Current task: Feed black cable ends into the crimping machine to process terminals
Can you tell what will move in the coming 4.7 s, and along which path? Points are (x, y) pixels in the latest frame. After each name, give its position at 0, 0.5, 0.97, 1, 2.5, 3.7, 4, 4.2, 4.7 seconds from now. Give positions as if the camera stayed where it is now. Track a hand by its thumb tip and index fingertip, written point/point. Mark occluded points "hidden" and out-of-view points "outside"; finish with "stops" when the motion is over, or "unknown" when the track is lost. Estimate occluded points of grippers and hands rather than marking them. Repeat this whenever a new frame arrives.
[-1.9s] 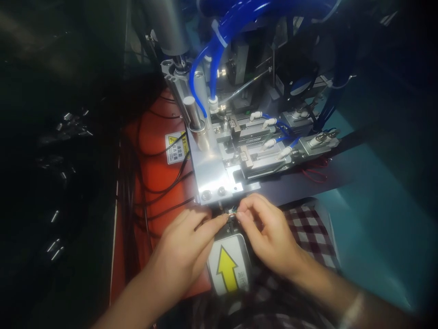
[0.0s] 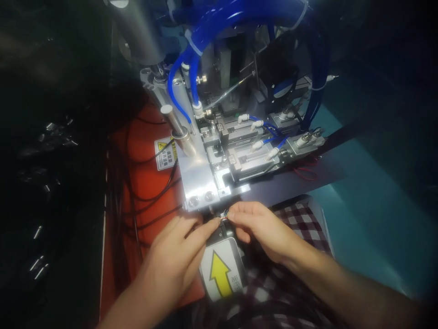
right hand: (227, 213)/(234, 227) (229, 212)/(231, 220) (231, 213)/(230, 220) (231, 213)/(230, 220) (231, 212)/(231, 220) (224, 209)/(232, 222) (226, 208)/(231, 221) (230, 203)/(233, 215) (228, 211)/(233, 218)

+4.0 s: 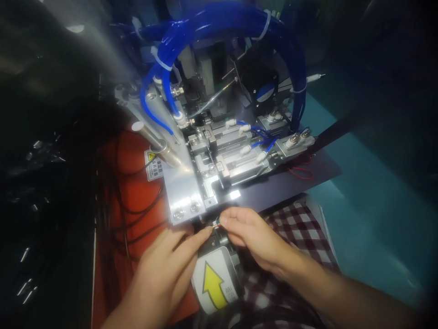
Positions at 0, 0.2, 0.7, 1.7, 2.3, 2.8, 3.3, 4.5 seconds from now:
left hand: (193, 248)/(211, 232) (193, 249)/(211, 231) (192, 249)/(210, 231) (190, 248)/(210, 231) (190, 248)/(211, 231) (191, 248)/(211, 232) (190, 250)/(210, 232) (179, 252)/(203, 234)
right hand: (217, 217)/(222, 229) (221, 211)/(225, 223) (220, 219)/(225, 226) (217, 218)/(220, 227) (214, 218)/(220, 228) (213, 217)/(217, 223) (217, 217)/(221, 225) (224, 222)/(225, 229)

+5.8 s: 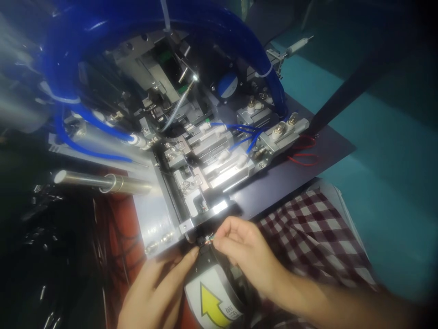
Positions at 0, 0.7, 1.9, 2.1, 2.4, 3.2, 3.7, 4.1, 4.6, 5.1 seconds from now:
black cable with stripped end: (203, 245) (196, 253) (169, 278) (169, 278) (156, 288) (152, 283) (144, 253) (144, 250) (147, 248) hidden
left hand: (174, 276)/(195, 252) (172, 277)/(191, 258) (142, 304)/(168, 281) (142, 304)/(165, 281) (137, 308)/(155, 294) (136, 299)/(156, 285) (133, 264)/(149, 256) (148, 259)/(148, 242) (153, 254)/(150, 235) outside
right hand: (215, 243)/(220, 248) (214, 237)/(217, 247) (201, 247)/(218, 258) (208, 245)/(220, 255) (240, 246)/(250, 258) (276, 281)/(282, 286) (271, 294)/(284, 300) (269, 306)/(284, 306) (267, 321)/(286, 318) outside

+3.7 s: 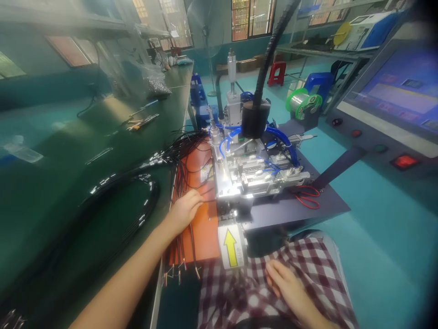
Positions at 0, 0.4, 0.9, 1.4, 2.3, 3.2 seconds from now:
black cable with stripped end: (193, 247) (193, 247) (193, 247) (193, 258) (229, 233) (221, 214)
left hand: (202, 201)/(206, 204) (206, 204)/(207, 198) (209, 204)/(209, 195) (193, 255)/(204, 262) (221, 253)/(232, 246) (228, 230)/(225, 243)
right hand: (263, 261)/(270, 280) (259, 271)/(268, 288) (256, 278)/(268, 294) (253, 281)/(265, 298) (238, 237)/(237, 249) (233, 226)/(236, 239)

